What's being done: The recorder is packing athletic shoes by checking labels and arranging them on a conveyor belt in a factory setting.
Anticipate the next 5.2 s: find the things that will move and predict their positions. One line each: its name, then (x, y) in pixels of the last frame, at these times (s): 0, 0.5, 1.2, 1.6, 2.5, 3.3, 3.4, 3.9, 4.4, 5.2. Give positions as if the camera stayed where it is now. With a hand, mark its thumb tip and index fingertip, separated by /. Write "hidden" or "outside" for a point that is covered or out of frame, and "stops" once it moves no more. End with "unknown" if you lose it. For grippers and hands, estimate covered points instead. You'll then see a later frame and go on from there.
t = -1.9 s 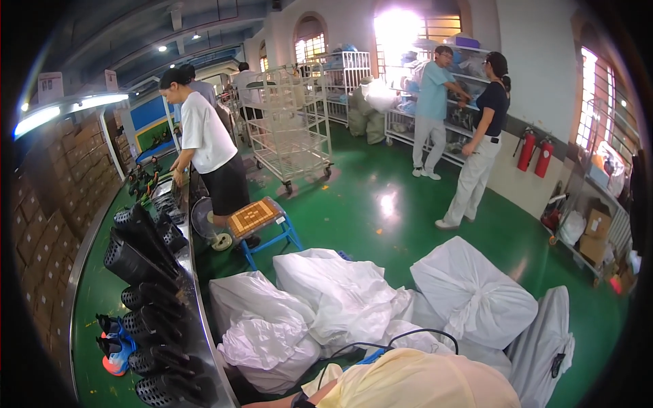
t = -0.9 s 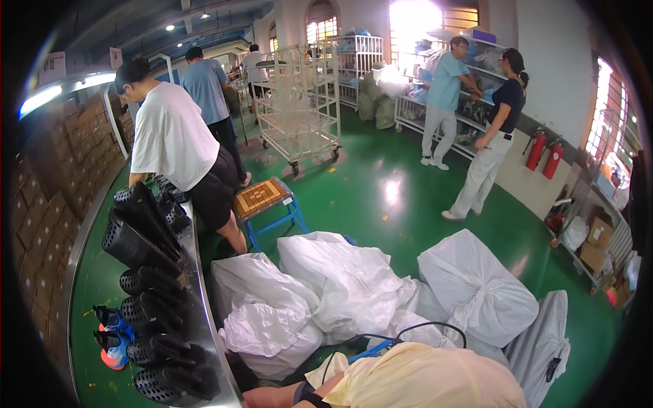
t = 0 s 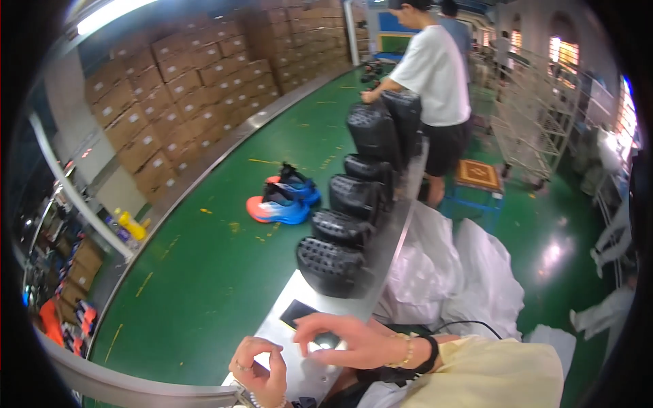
blue and coral athletic shoe: (278, 208) (275, 206) (232, 284) (209, 318) stops
blue and coral athletic shoe: (294, 187) (295, 184) (250, 260) (219, 296) stops
left hand: (277, 348)/(275, 346) (303, 197)/(290, 187) (268, 283)/(257, 280) (301, 380)/(300, 376) outside outside outside outside outside outside
right hand: (314, 357)/(297, 339) (420, 259)/(416, 257) (345, 245)/(350, 220) (347, 272)/(357, 243) (365, 246)/(361, 243) (374, 259)/(367, 253) (376, 260)/(369, 254) (367, 255)/(364, 248) (354, 258)/(360, 242) (234, 331)/(237, 314)

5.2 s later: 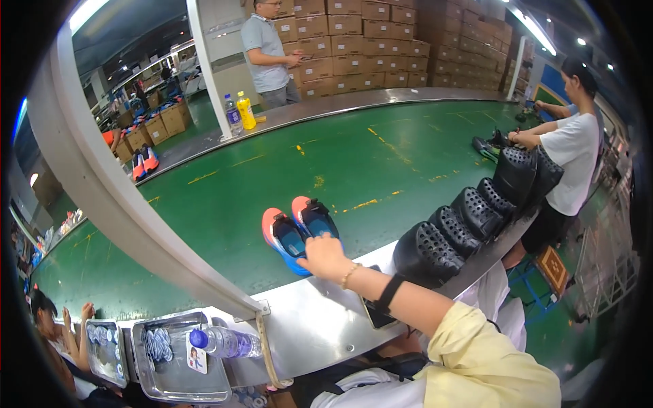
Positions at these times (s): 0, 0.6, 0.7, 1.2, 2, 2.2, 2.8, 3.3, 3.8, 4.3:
blue and coral athletic shoe: (286, 240) (281, 244) (279, 244) (323, 226) (320, 228) (308, 230) (315, 235) (308, 234) stops
blue and coral athletic shoe: (315, 222) (308, 223) (305, 222) (352, 209) (335, 219) stops
black perforated shoe insert: (437, 251) (437, 251) (437, 251) (437, 251) (437, 251) (435, 250) (334, 238) (315, 224) hidden hidden
left hand: outside outside outside outside (321, 277)/(313, 253) (321, 254)/(308, 240) (310, 223)/(298, 209) (308, 216)/(306, 215) (301, 215)/(302, 220) (296, 218)/(299, 218)
right hand: (299, 259)/(313, 247) (288, 247)/(301, 241) (289, 246)/(299, 240) (342, 217)/(345, 218) (445, 264)/(462, 264) (433, 266)/(456, 262) (346, 237)/(367, 231) (311, 231)/(321, 228) (305, 223)/(309, 227) (298, 237)/(307, 234)

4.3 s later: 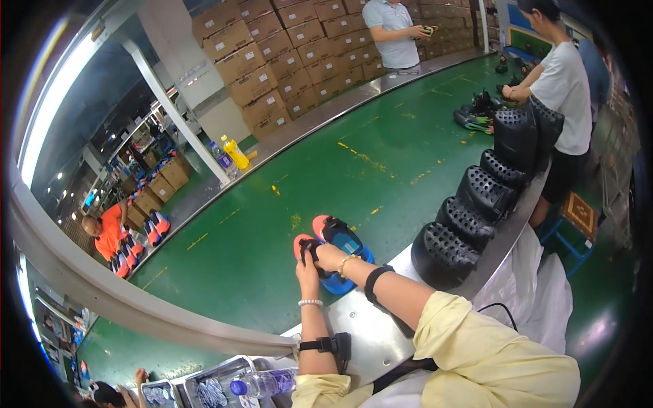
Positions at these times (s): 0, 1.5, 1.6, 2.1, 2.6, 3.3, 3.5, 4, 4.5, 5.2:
blue and coral athletic shoe: (319, 264) (305, 264) (305, 264) (308, 267) (291, 282) stops
blue and coral athletic shoe: (343, 239) (343, 239) (343, 239) (343, 239) (322, 252) (317, 251) (314, 243) (312, 250) (329, 266) (329, 266)
black perforated shoe insert: (465, 221) (466, 216) (476, 209) (329, 245) (323, 242) (320, 239) hidden hidden hidden hidden
left hand: (305, 248)/(309, 246) (301, 267)/(281, 253) (306, 270)/(281, 257) (304, 265)/(284, 257) (344, 270)/(331, 261) (345, 274)/(332, 266) (342, 273)/(328, 264) (326, 271)/(314, 261) (348, 303)/(352, 303) (426, 358)/(427, 353)
right hand: (312, 265)/(320, 259) (475, 241)/(488, 212) (480, 233)/(493, 206) (334, 251)/(347, 234) (322, 250)/(334, 232) (326, 245)/(328, 245) (324, 246)/(327, 246) (307, 258)/(311, 249) unknown

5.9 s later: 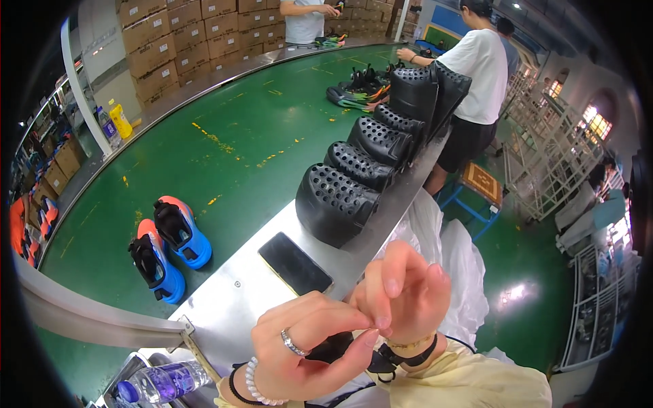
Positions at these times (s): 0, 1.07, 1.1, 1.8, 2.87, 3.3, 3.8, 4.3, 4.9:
left hand: (371, 332)/(367, 321) (346, 284)/(355, 277) (343, 282)/(354, 275) (325, 268)/(327, 257) (344, 262)/(347, 247) (347, 247)/(351, 236) (353, 238)/(361, 224) (352, 237)/(356, 229) (373, 224)/(372, 212)
right hand: (443, 261)/(387, 288) (423, 235)/(366, 258) (421, 235)/(365, 257) (392, 245)/(355, 239) (362, 257)/(384, 219) (360, 252)/(381, 219) (366, 243)/(385, 212) (363, 241)/(373, 216) (384, 222)/(393, 192)

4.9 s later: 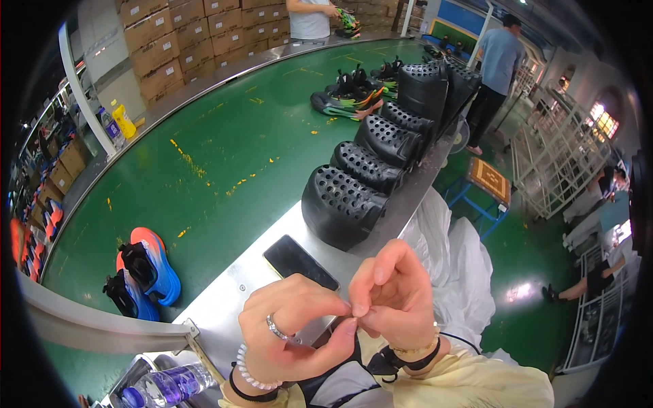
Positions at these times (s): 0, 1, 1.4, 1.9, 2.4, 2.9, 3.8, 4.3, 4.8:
left hand: (349, 316)/(345, 309) (347, 301)/(355, 301) (354, 299)/(364, 301) (341, 295)/(348, 288) (339, 267)/(348, 261) (339, 255)/(340, 248) (362, 239)/(362, 225) (345, 236)/(351, 226) (341, 237)/(347, 228)
right hand: (364, 317)/(382, 276) (357, 307)/(366, 280) (363, 309)/(375, 285) (365, 296)/(372, 264) (355, 276)/(362, 248) (355, 255)/(353, 233) (375, 236)/(382, 202) (362, 244)/(366, 213) (362, 241)/(363, 215)

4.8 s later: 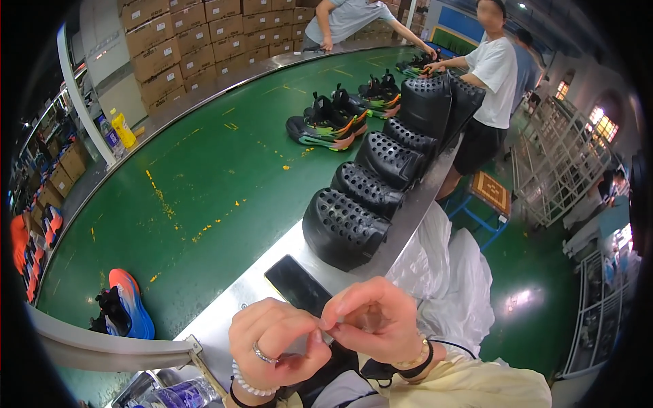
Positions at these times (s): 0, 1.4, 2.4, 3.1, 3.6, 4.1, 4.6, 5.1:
left hand: (305, 330)/(309, 326) (316, 311)/(322, 302) (382, 252)/(371, 254) (352, 273)/(340, 275) (339, 289)/(324, 290) (347, 300)/(346, 283) (361, 305)/(359, 297) (357, 290)/(359, 283)
right hand: (334, 329)/(333, 306) (340, 310)/(339, 289) (360, 293)/(361, 279) (366, 303)/(364, 283) (357, 303)/(351, 286) (364, 297)/(365, 273) (373, 301)/(378, 276) (376, 294)/(382, 268)

